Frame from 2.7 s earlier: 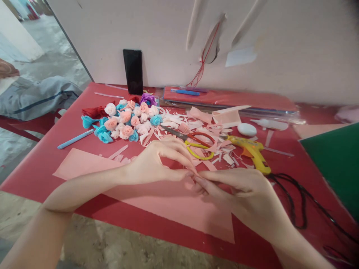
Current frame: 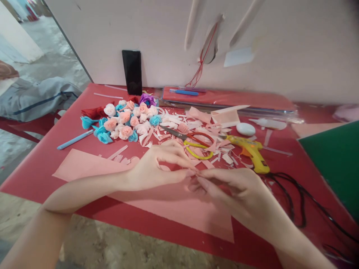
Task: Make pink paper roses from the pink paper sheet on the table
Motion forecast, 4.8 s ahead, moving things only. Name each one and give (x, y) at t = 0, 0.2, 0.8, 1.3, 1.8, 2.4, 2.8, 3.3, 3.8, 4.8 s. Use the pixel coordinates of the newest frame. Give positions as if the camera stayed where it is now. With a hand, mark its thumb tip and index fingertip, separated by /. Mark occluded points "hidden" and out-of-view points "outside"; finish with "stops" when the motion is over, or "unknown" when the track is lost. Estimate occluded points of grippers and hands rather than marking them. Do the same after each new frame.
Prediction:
thin rolled pink paper rose core: (194, 171) (194, 172) (194, 174) (194, 173) (194, 174) (193, 168) (191, 167) (188, 168) (188, 169) (186, 156)
left hand: (193, 171)/(200, 177) (195, 173)/(201, 179) (197, 174)/(197, 184) (195, 173)/(193, 181) (194, 172)/(190, 178) (190, 159)/(187, 161) (183, 148)/(183, 152) (152, 160)/(153, 165) (153, 158)/(155, 162) (173, 160)/(174, 156)
right hand: (198, 178)/(195, 194) (200, 177)/(199, 193) (198, 179)/(199, 199) (195, 179)/(193, 199) (196, 176)/(196, 192) (200, 173)/(193, 185) (199, 172)/(193, 182) (194, 173)/(191, 184) (196, 171)/(192, 183) (190, 161)/(184, 170)

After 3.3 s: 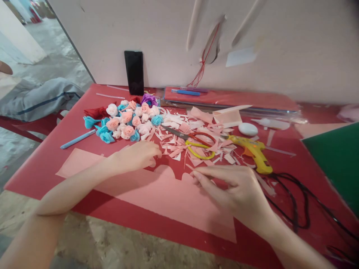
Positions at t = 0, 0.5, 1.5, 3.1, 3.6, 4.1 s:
long pink paper sheet: (153, 191) (153, 191) (153, 191) (153, 194) (153, 200) (154, 199)
thin rolled pink paper rose core: (190, 167) (191, 168) (188, 155) hidden (184, 251) (183, 251)
left hand: (154, 159)/(155, 164) (155, 157)/(157, 162) (175, 160)/(176, 155) (142, 176)/(142, 182) (131, 190)/(138, 191) (132, 188)/(141, 189)
right hand: (196, 171)/(193, 183) (199, 170)/(195, 182) (192, 160)/(187, 169) unknown

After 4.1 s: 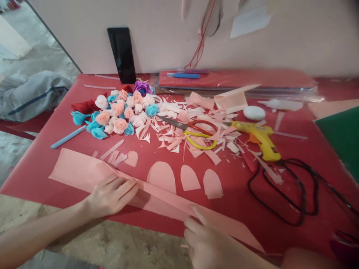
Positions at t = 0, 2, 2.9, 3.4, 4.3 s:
long pink paper sheet: (150, 197) (151, 184) stops
thin rolled pink paper rose core: (184, 246) (193, 200) (206, 138) (196, 153) (201, 156)
pink paper petal: (213, 184) (213, 173) (186, 148) (188, 162) (190, 160)
left hand: (126, 187)/(137, 187) (203, 158)/(210, 164) (180, 142)/(181, 141) (184, 153)/(188, 160) (180, 159)/(202, 151)
right hand: (188, 239)/(197, 258) (195, 209)/(185, 223) (205, 147)/(197, 146) (203, 154)/(202, 170) (206, 156)/(205, 172)

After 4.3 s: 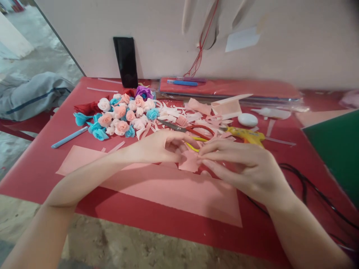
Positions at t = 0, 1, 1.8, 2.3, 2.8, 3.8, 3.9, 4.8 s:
thin rolled pink paper rose core: (199, 157) (194, 158) (171, 157) (150, 156) (165, 159) (187, 184) (183, 185) (166, 213)
pink paper petal: (190, 161) (186, 157) (134, 157) (133, 160) (140, 161) (171, 189) (168, 189) (161, 211)
left hand: (180, 160)/(200, 152) (174, 150)/(190, 144) (134, 155)/(137, 158) (132, 155)/(135, 157) (136, 158)/(141, 155) (164, 193)/(159, 200) (161, 190)/(157, 199) (161, 170)/(158, 181)
right hand: (203, 156)/(203, 172) (198, 160)/(196, 172) (175, 158)/(175, 171) (152, 157)/(152, 166) (165, 163)/(161, 168) (183, 189)/(174, 196) (182, 192)/(173, 200) (167, 217)/(159, 229)

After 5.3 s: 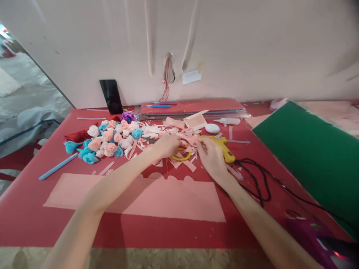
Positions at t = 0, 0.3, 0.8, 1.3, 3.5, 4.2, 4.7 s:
red and yellow scissors: (175, 148) (175, 148) (174, 146) (158, 137) (171, 205) stops
thin rolled pink paper rose core: hidden hidden hidden (210, 130) (231, 134) stops
pink paper petal: (194, 140) (188, 143) (207, 136) (204, 135) (222, 145) stops
left hand: (179, 148)/(179, 147) (182, 151)/(181, 145) (178, 148)/(179, 144) (168, 138)/(167, 139) (153, 231)/(182, 215) (152, 233)/(179, 222) (153, 232)/(181, 220)
right hand: (191, 142)/(190, 138) (186, 145)/(186, 138) (209, 138)/(207, 142) (209, 136)/(205, 142) (231, 142)/(231, 153) stops

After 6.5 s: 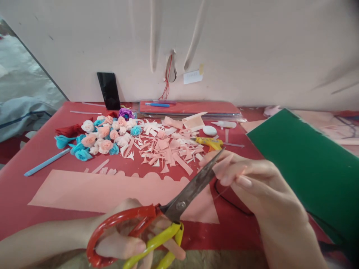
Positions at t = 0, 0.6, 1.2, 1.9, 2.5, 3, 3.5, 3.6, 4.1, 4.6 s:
red and yellow scissors: (167, 214) (167, 216) (169, 215) (169, 217) (170, 217) (161, 189) (152, 142) (152, 140) (148, 142) (148, 142)
thin rolled pink paper rose core: (241, 173) (237, 182) (236, 183) (231, 185) (228, 190) (234, 184) (200, 159) (188, 160) (173, 180) (173, 180)
pink paper petal: (222, 166) (225, 170) (225, 171) (223, 173) (220, 176) (224, 172) (195, 160) (185, 164) (173, 173) (173, 173)
left hand: (149, 245)/(184, 229) (152, 247)/(187, 238) (158, 243)/outside (158, 250)/outside (158, 246)/(186, 252) (158, 205)/(169, 209) (148, 148)/(151, 141) (148, 146)/(150, 141) (174, 168)/(178, 168) (171, 170)/(177, 169)
right hand: (234, 177)/(225, 189) (235, 184)/(226, 197) (229, 182)/(221, 197) (223, 187)/(224, 203) (223, 190)/(221, 204) (230, 179)/(224, 199) (197, 165)/(196, 171) (187, 165)/(185, 171) (173, 182)/(171, 190) (176, 182)/(169, 189)

